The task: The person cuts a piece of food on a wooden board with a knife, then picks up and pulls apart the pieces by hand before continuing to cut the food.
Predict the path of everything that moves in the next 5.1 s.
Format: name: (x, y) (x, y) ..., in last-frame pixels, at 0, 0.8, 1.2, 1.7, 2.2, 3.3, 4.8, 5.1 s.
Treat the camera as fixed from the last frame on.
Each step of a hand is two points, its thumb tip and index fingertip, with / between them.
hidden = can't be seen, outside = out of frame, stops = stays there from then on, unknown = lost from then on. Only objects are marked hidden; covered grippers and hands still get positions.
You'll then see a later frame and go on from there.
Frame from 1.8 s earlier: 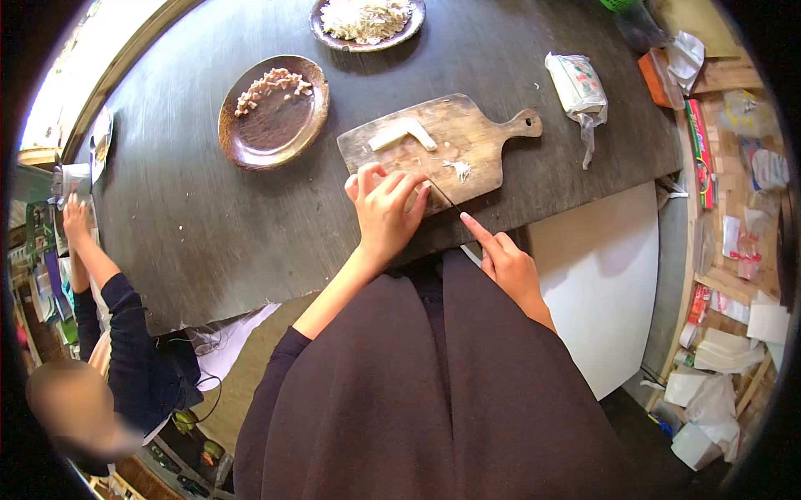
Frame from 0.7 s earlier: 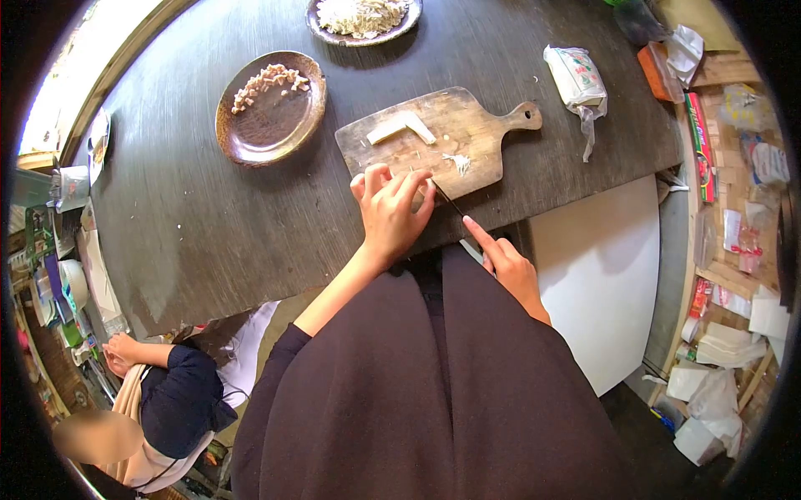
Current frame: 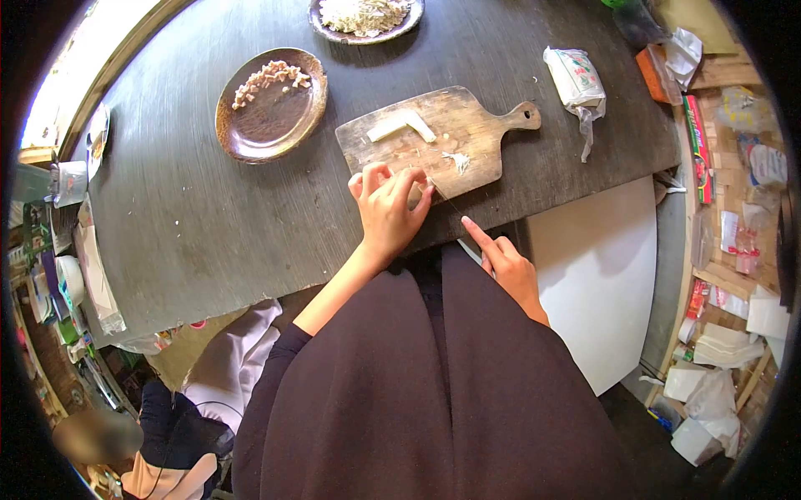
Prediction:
right hand: (482, 261)/(467, 219) (474, 248)/(457, 215) (473, 250)/(460, 212) (474, 253)/(460, 217) (472, 247)/(460, 215) (470, 249)/(456, 217) stops

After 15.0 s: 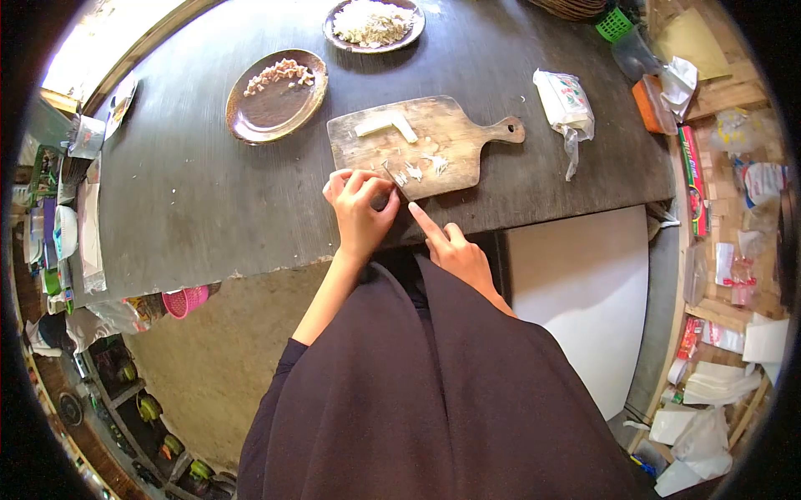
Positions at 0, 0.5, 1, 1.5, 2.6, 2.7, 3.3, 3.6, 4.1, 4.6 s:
kitchen knife with dark handle: (407, 199) (405, 192) (404, 196) (402, 196) (398, 189) (403, 194) (406, 199) (438, 183) (436, 177) (454, 173)
left hand: (391, 193)/(387, 189) (391, 192)/(386, 188) (390, 193)/(386, 190) (388, 193)/(385, 190) (388, 194)/(384, 191) (388, 194)/(385, 191) (375, 186)/(378, 178) (384, 180)/(380, 178) (387, 137)/(389, 114) (393, 126)/(398, 117)
right hand: (434, 242)/(411, 206) (428, 237)/(410, 200) (427, 242)/(413, 204) (425, 242)/(411, 203) (421, 234)/(408, 193) (425, 239)/(412, 199) (430, 245)/(416, 204) (453, 230)/(447, 189) (452, 227)/(444, 186) (466, 221)/(464, 179)

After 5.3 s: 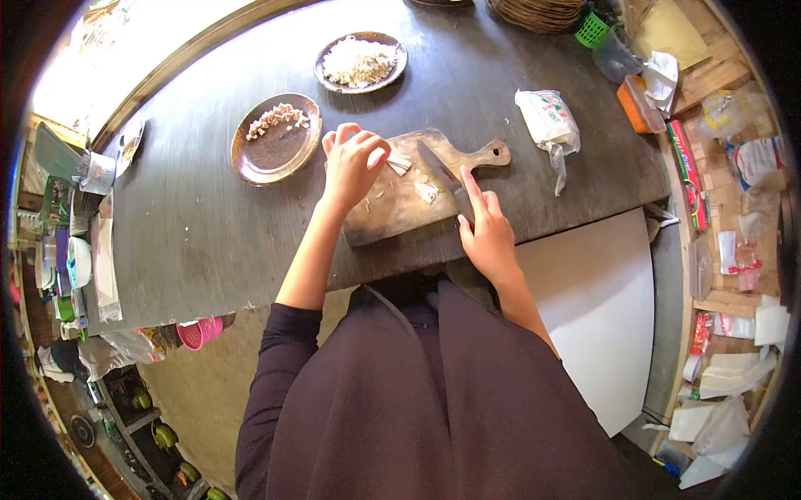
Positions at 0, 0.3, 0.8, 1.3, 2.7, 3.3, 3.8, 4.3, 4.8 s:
kitchen knife with dark handle: (448, 176) (439, 160) (445, 163) stops
pale folded food strip: (392, 156) (410, 154) (433, 205) (431, 208) (441, 223) (442, 223) (438, 227) (437, 230) (431, 231)
left hand: (385, 156)/(388, 152) (404, 165)/(401, 158) (425, 225)/(418, 210) (424, 224)/(408, 209) (429, 243)/(409, 224) (429, 246)/(410, 227) (430, 234)/(420, 204) (432, 242)/(422, 212) (423, 240)/(411, 216)
right hand: (462, 221)/(464, 171) (458, 190)/(453, 159) (441, 201)/(444, 192) (457, 203)/(461, 195) (443, 239)/(456, 232) (436, 239)/(449, 229) (442, 235)/(453, 227) (443, 236)/(447, 228) (436, 235)/(439, 230)

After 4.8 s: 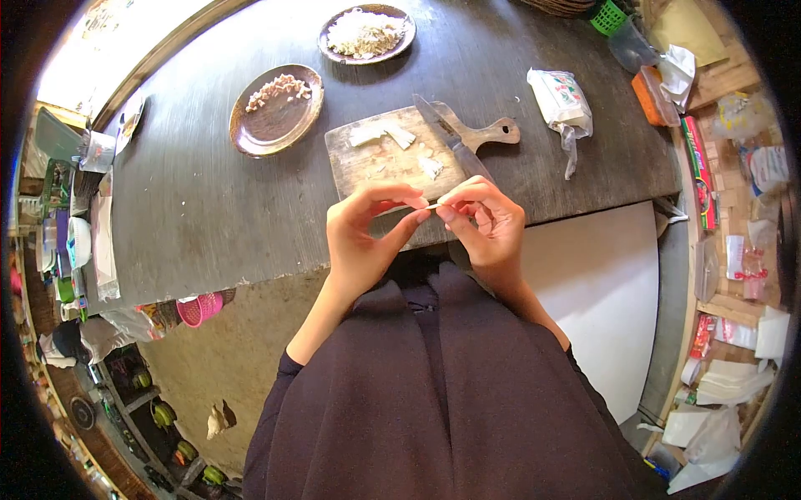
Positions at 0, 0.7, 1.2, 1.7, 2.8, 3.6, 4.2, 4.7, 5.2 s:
kitchen knife with dark handle: (451, 136) (453, 140) (471, 156) (447, 220) (440, 222) (440, 228) (435, 224) hidden hidden
pale folded food strip: (433, 206) (402, 192) (401, 192) (403, 189) (402, 191) (402, 190) hidden hidden hidden
left hand: (424, 215)/(412, 189) (399, 199)/(397, 191) (401, 198)/(395, 188) (403, 203)/(403, 195) (401, 203)/(401, 195) stops
right hand: (438, 210)/(441, 204) (477, 186)/(486, 166) (482, 193)/(493, 160) (466, 256)/(464, 224) (461, 256)/(456, 226) (453, 264)/(452, 233) (451, 260)/(446, 232) unknown

